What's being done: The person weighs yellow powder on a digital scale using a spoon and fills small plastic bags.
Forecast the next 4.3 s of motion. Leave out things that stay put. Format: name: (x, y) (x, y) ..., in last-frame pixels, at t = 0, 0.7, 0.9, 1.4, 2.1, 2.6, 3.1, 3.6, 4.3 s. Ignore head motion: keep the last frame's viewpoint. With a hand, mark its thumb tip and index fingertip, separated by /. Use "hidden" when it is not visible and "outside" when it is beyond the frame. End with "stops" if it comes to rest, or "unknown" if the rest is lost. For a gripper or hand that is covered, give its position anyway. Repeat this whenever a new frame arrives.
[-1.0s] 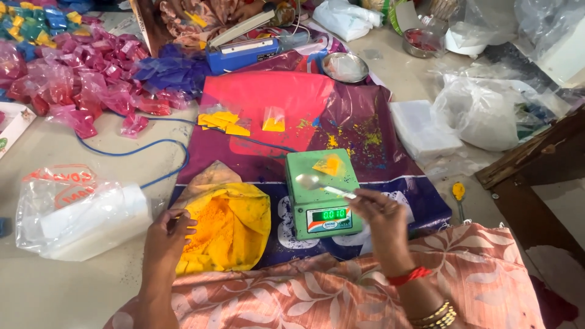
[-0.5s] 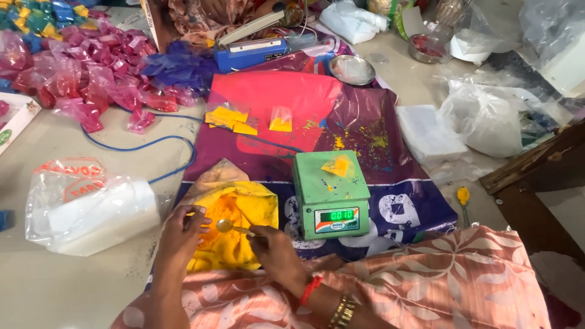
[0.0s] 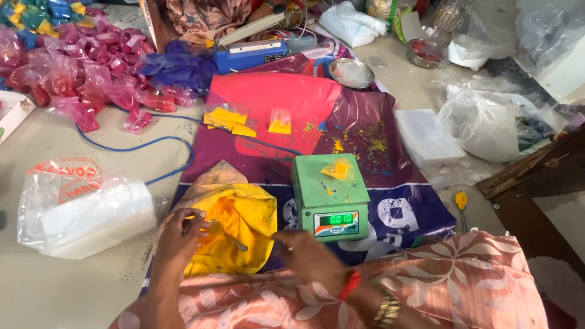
small bag of yellow powder: (337, 170) (337, 170) (337, 170) (339, 176) (313, 222) (305, 222) (291, 215) (295, 221) (299, 228)
left hand: (203, 214)/(202, 214) (201, 219)/(198, 219) (206, 219)/(203, 217) (228, 214)/(224, 211) (320, 237)/(315, 214) (325, 241)/(307, 204) (301, 221)/(303, 212) (298, 219)/(308, 211) (290, 218)/(293, 218)
right hand: (281, 252)/(272, 236) (368, 176)/(369, 165) (359, 176)/(364, 163) (358, 169)/(355, 166) (321, 205)/(321, 210) (311, 202)/(311, 207) (322, 226)/(317, 210) (304, 239)/(300, 232) (292, 219)/(286, 202)

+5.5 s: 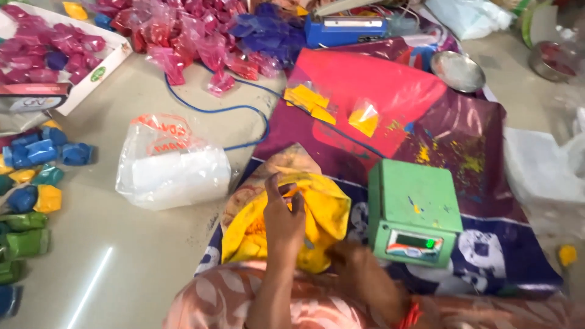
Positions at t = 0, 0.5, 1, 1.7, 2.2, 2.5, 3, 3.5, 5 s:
small empty clear plastic bag: hidden hidden hidden hidden hidden (330, 238) (379, 246) (382, 247) (406, 270)
left hand: (298, 193)/(282, 175) (340, 262)/(335, 247) (321, 292)/(313, 303) (326, 279)/(323, 262) (324, 282)/(319, 266) (335, 242)/(329, 238) (365, 240)/(361, 231) (371, 242)/(363, 219) (406, 293)/(420, 240)

